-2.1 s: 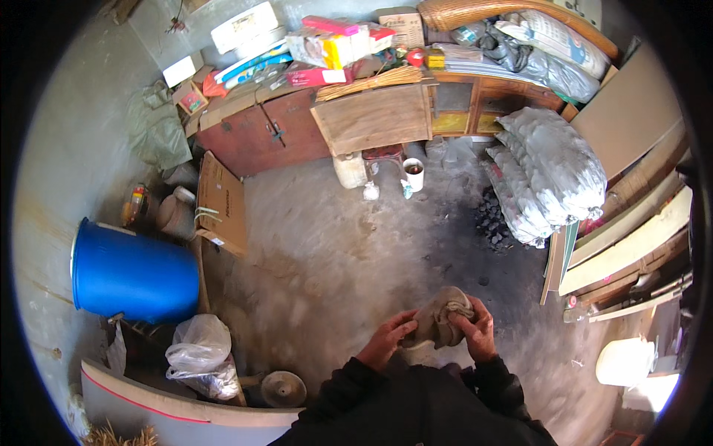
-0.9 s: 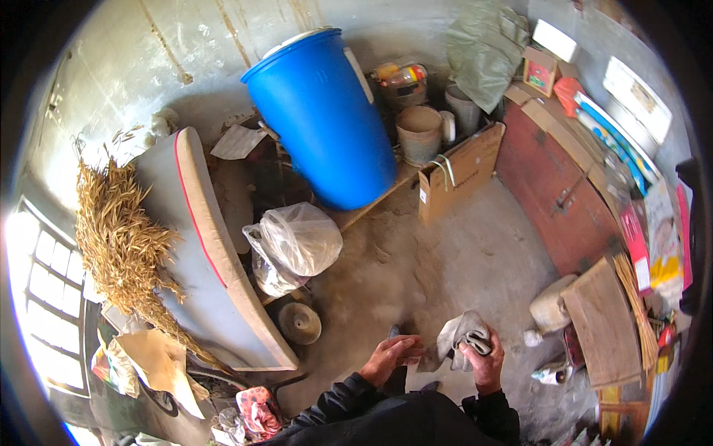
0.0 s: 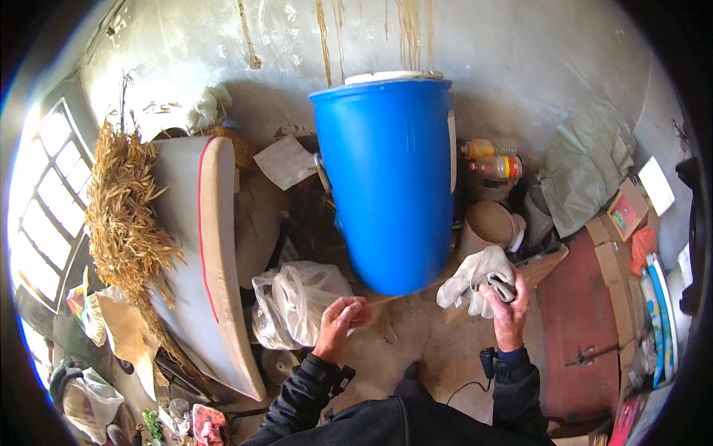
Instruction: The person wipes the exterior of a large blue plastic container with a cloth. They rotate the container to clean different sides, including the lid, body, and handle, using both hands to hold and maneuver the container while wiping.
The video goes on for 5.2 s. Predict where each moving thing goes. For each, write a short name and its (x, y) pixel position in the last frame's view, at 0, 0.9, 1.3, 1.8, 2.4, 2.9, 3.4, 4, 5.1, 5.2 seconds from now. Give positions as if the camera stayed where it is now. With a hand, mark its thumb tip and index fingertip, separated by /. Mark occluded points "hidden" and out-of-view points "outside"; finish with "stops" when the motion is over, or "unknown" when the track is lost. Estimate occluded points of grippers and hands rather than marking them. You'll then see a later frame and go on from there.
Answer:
beige wiping cloth: (479, 281) (499, 108) (506, 123) (531, 136) (427, 74) (450, 85) (441, 87) (443, 86) (463, 130) (461, 141)
left hand: (354, 304)/(364, 302) (320, 120)/(327, 122) (223, 164)/(227, 166) (85, 180)/(79, 163) (367, 81)/(363, 80) (367, 83)/(365, 78) (373, 91)/(366, 81) (379, 93)/(369, 81) (377, 91)/(363, 79) (377, 91)/(362, 78)
right hand: (487, 289)/(501, 267) (510, 110)/(513, 92) (520, 121)/(526, 106) (557, 117)/(551, 111) (432, 72)/(428, 54) (452, 85)/(453, 74) (443, 91)/(445, 77) (445, 90)/(447, 77) (460, 136)/(467, 126) (458, 149)/(466, 139)

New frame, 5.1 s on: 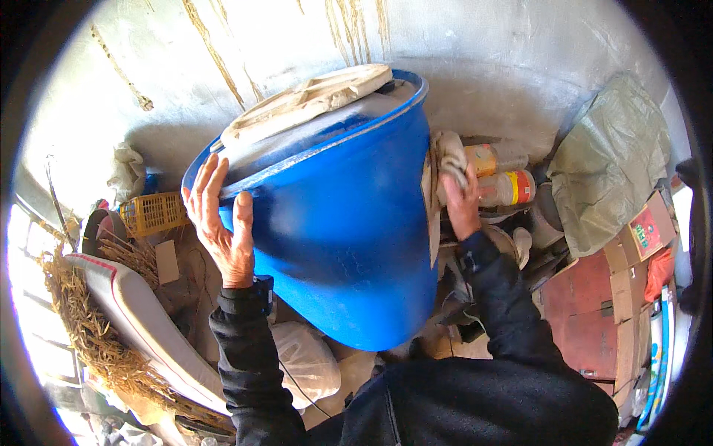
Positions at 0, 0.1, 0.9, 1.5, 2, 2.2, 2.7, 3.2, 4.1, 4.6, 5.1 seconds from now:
beige wiping cloth: (448, 165) (444, 192) (445, 230) (442, 205) (401, 117) (418, 117) (444, 115) (408, 133) (256, 219) (229, 229) (191, 198)
left hand: (250, 191)/(224, 159) (248, 193)/(222, 158) (232, 191)/(215, 156) (241, 192)/(223, 162) (259, 214)/(229, 171) (229, 220)/(194, 185) (226, 221)/(201, 189) (219, 218)/(199, 189) (286, 292)/(263, 228) (212, 247)/(205, 230) (211, 216)/(178, 198)
right hand: (443, 178)/(455, 155) (438, 211)/(453, 184) (442, 233)/(444, 225) (437, 217)/(451, 195) (410, 132)/(420, 95) (427, 139)/(431, 97) (450, 144)/(459, 104) (413, 162)/(427, 111) (261, 263)/(254, 217) (308, 249)/(303, 198) (324, 249)/(317, 206)

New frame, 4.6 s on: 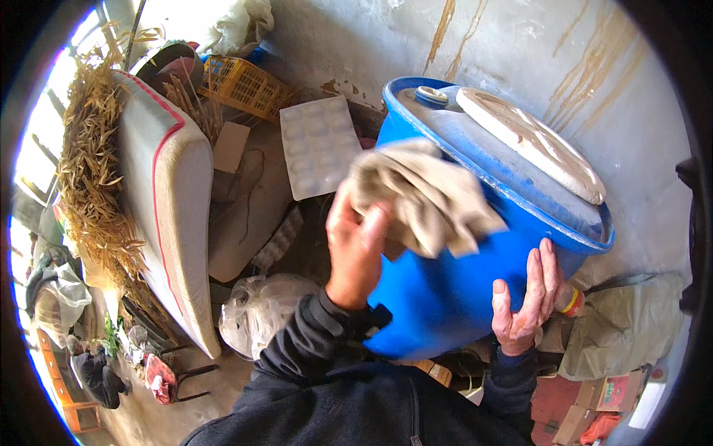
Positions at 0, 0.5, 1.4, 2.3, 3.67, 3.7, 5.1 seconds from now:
beige wiping cloth: (421, 201) (409, 133) (379, 140) (548, 295) hidden hidden (603, 239)
left hand: (385, 203)/(378, 173) (412, 171)/(395, 119) (376, 152)/(376, 143) (550, 323)/(537, 265) (520, 271)/(540, 209) (520, 271)/(539, 208) (525, 258)/(544, 201)
right hand: (494, 283)/(531, 246) (495, 287)/(525, 255) (493, 295)/(525, 263) (532, 311)/(567, 295) (552, 156)/(549, 140) (550, 157)/(545, 140) (608, 235)/(611, 226)

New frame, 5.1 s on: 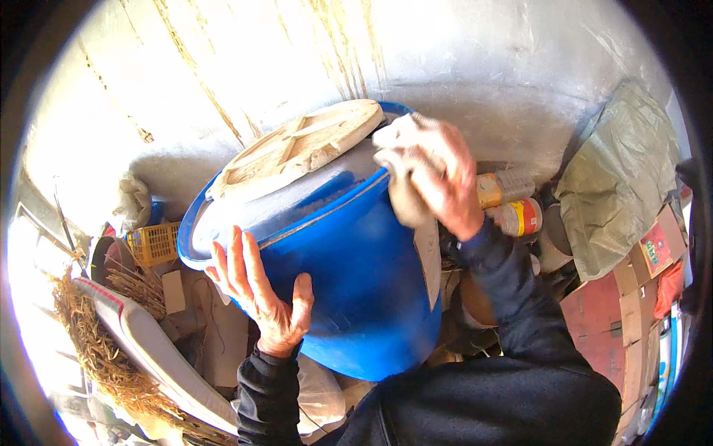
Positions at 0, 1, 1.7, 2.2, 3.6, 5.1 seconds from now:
beige wiping cloth: (405, 167) (448, 275) (437, 277) (443, 256) (328, 288) (261, 271)
left hand: (305, 272)/(244, 234) (293, 273)/(223, 234) (286, 272)/(214, 232) (284, 271)/(220, 233) (295, 326)/(272, 303) (274, 295)/(266, 267)
right hand: (409, 156)/(402, 145) (436, 255)/(446, 235) (439, 273)/(443, 247) (441, 255)/(446, 235) (291, 312)/(262, 298) (332, 279)/(316, 260)

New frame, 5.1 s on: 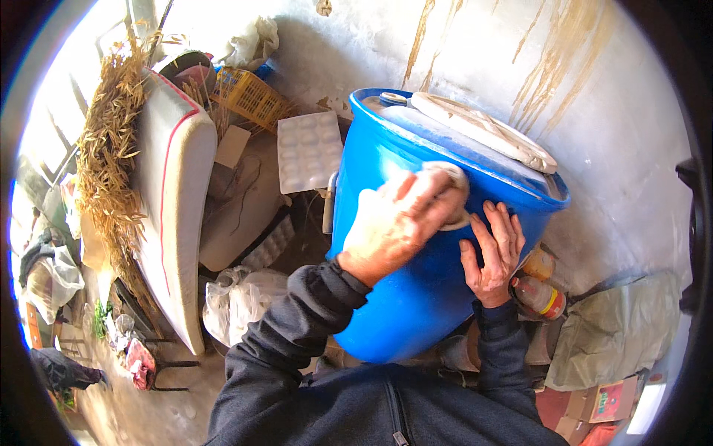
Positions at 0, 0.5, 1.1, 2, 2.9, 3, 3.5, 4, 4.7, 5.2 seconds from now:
beige wiping cloth: (443, 192) (366, 160) (342, 142) (362, 112) (340, 145) (339, 161) (321, 231) (335, 228) (332, 205) (323, 270)
left hand: (432, 217)/(454, 192) (389, 185)/(397, 145) (350, 136)/(350, 125) (370, 101)/(377, 101) (340, 144)/(343, 127) (337, 167)/(338, 147) (318, 228)/(316, 215) (333, 239)/(327, 219) (336, 219)/(326, 196) (329, 267)/(318, 258)
right hand: (466, 240)/(472, 218) (466, 243)/(473, 220) (483, 261)/(498, 231) (493, 280)/(513, 246) (492, 279)/(514, 244) (492, 276)/(514, 242) (496, 272)/(516, 235) (497, 267)/(519, 232) (504, 259)/(524, 224) (494, 253)/(512, 218)

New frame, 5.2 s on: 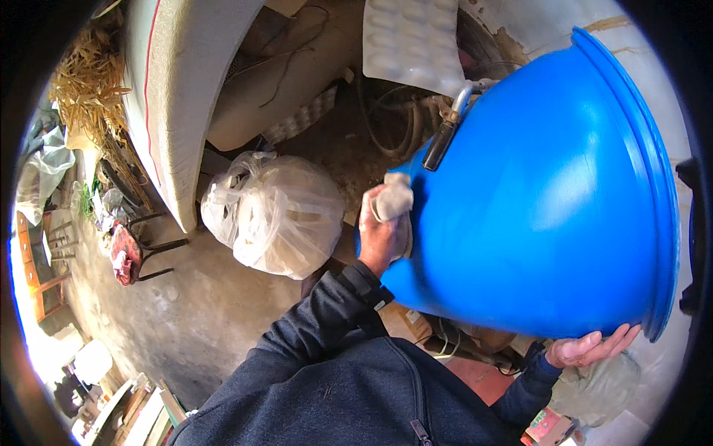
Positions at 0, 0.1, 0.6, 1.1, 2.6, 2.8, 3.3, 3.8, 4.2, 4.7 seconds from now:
beige wiping cloth: (393, 206) (391, 191) (392, 219) (401, 251) (476, 311) (479, 320) (517, 301) (490, 303) (483, 305) (514, 297)
left hand: (403, 206)/(391, 186) (397, 187)/(387, 170) (411, 234)/(400, 216) (419, 268)/(413, 255) (501, 334)/(523, 321) (525, 332)/(546, 322) (545, 321)/(576, 297) (540, 321)/(571, 301) (539, 325)/(570, 307) (545, 329)/(574, 311)
right hand: (599, 336)/(629, 322) (598, 335)/(629, 321) (603, 333)/(633, 316) (606, 329)/(634, 312) (461, 317)/(484, 313) (472, 321)/(492, 319) (505, 305)/(526, 304) (483, 304)/(491, 303) (486, 306)/(492, 301) (507, 302)/(517, 294)

